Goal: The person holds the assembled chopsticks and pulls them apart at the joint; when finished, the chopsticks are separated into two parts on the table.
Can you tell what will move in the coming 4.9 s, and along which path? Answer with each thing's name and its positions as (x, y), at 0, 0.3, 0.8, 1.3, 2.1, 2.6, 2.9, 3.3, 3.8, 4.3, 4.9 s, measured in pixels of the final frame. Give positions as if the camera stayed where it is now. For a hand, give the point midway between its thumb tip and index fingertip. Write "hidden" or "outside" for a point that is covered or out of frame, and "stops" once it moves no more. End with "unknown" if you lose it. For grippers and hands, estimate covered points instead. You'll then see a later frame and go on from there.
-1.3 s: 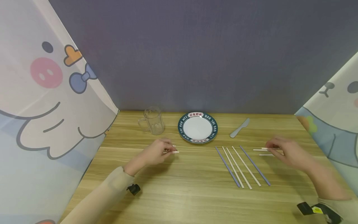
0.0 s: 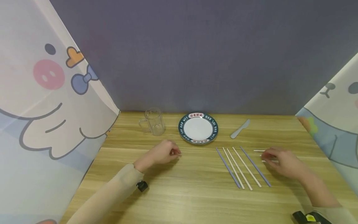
blue chopstick tip half: (222, 158) (222, 158) (222, 158) (224, 163) (213, 152) (203, 144) (198, 146) (197, 149) (193, 149) (177, 148) (168, 158)
blue chopstick handle half: (234, 178) (234, 178) (234, 178) (233, 177) (230, 155) (221, 146) (216, 147) (215, 149) (224, 147) (252, 146) (272, 159)
left hand: (178, 159) (196, 156) (220, 161) (225, 164) (218, 155) (211, 148) (206, 149) (204, 152) (197, 153) (180, 152) (169, 162)
right hand: (267, 163) (252, 162) (233, 169) (230, 175) (229, 159) (220, 149) (214, 150) (211, 152) (222, 151) (252, 151) (272, 164)

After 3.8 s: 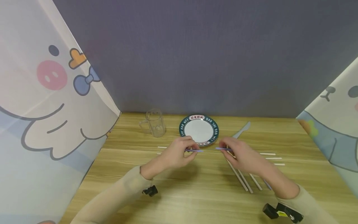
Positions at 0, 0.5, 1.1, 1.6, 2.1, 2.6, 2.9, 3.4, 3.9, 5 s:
blue chopstick tip half: (194, 151) (177, 150) (168, 160) (168, 164) stops
blue chopstick handle half: (224, 149) (252, 148) (272, 161) (274, 167) (275, 170) (274, 171) stops
white chopstick tip half: (227, 159) (227, 159) (227, 159) (227, 159) (227, 159) (227, 159) (227, 159) (230, 164) (228, 166) (199, 154)
white chopstick handle half: (241, 181) (241, 181) (241, 181) (241, 181) (241, 181) (241, 181) (241, 181) (236, 174) (235, 176) (213, 155)
left hand: (198, 154) (180, 153) (170, 164) (168, 167) (171, 167) (189, 163) (212, 164) (231, 171) (230, 171) (206, 159)
right hand: (223, 152) (253, 153) (273, 166) (276, 173) (274, 173) (264, 166) (250, 171) (238, 180) (237, 180) (210, 158)

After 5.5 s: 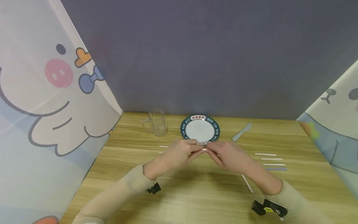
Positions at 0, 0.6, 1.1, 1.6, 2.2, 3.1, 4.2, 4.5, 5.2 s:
white chopstick tip half: (199, 150) (178, 138) (177, 144) (172, 149) (171, 160) (171, 168) hidden hidden (169, 174)
white chopstick handle half: (206, 150) (238, 134) (247, 139) (268, 149) (279, 167) (278, 174) (283, 175) stops
white chopstick tip half: (234, 161) (234, 161) (234, 161) (234, 161) (234, 161) (234, 161) (234, 161) (234, 161) (236, 169)
left hand: (205, 154) (187, 142) (182, 147) (176, 152) (172, 165) (169, 174) (219, 156) (233, 163) (237, 173)
right hand: (207, 155) (235, 142) (247, 142) (269, 154) (281, 173) (279, 179) (252, 175) (247, 179) (245, 185)

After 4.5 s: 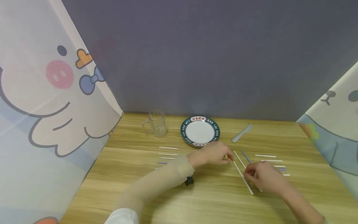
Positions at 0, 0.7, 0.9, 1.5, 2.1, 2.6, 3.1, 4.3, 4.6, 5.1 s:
white chopstick tip half: (235, 164) (236, 171) (234, 170) (209, 155) (199, 155) (200, 150) (200, 146) (205, 148) stops
white chopstick handle half: (247, 184) (247, 185) (242, 178) (224, 157) (212, 156) (211, 150) (214, 146) (217, 148) stops
left hand: (233, 164) (237, 175) (235, 173) (214, 160) (207, 161) (206, 156) (210, 151) stops
right hand: (247, 181) (245, 186) (245, 184) (223, 162) (211, 162) (210, 156) (216, 154) (220, 154) stops

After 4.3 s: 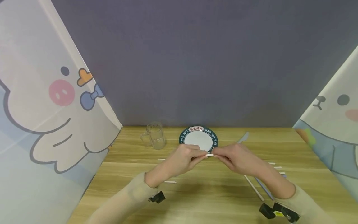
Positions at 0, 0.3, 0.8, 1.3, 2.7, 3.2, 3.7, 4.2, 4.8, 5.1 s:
white chopstick tip half: (201, 156) (201, 155) (202, 155) (194, 149) (170, 184) (170, 189) (165, 188) stops
white chopstick handle half: (213, 155) (212, 155) (213, 155) (219, 145) (273, 179) (278, 182) (282, 182) stops
white chopstick tip half: (239, 168) (239, 168) (239, 168) (239, 168) (239, 168) (239, 168) (239, 168) (239, 168) (245, 177) (244, 178)
left hand: (207, 160) (208, 159) (208, 158) (199, 153) (168, 189) (167, 196) (180, 188) (230, 176) (246, 184) (246, 184)
right hand: (216, 161) (217, 160) (216, 159) (228, 149) (285, 187) (285, 193) (280, 188) (260, 187) (256, 197) (256, 197)

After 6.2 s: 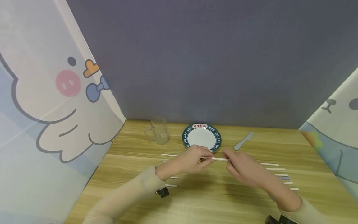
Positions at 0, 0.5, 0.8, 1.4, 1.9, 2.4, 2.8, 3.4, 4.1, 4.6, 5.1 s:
white chopstick tip half: (208, 158) (202, 158) (202, 157) (202, 157) (202, 156) (203, 156) (203, 153) (204, 154) (204, 154) (204, 155) (201, 150)
white chopstick handle half: (224, 160) (214, 157) (214, 156) (214, 157) (214, 156) (214, 157) (214, 153) (215, 154) (215, 154) (215, 155) (223, 148)
left hand: (215, 164) (210, 163) (209, 162) (207, 162) (208, 161) (209, 161) (210, 157) (210, 159) (211, 160) (211, 160) (202, 154)
right hand: (228, 166) (218, 164) (219, 163) (219, 163) (219, 163) (218, 163) (218, 160) (221, 161) (221, 162) (221, 162) (230, 156)

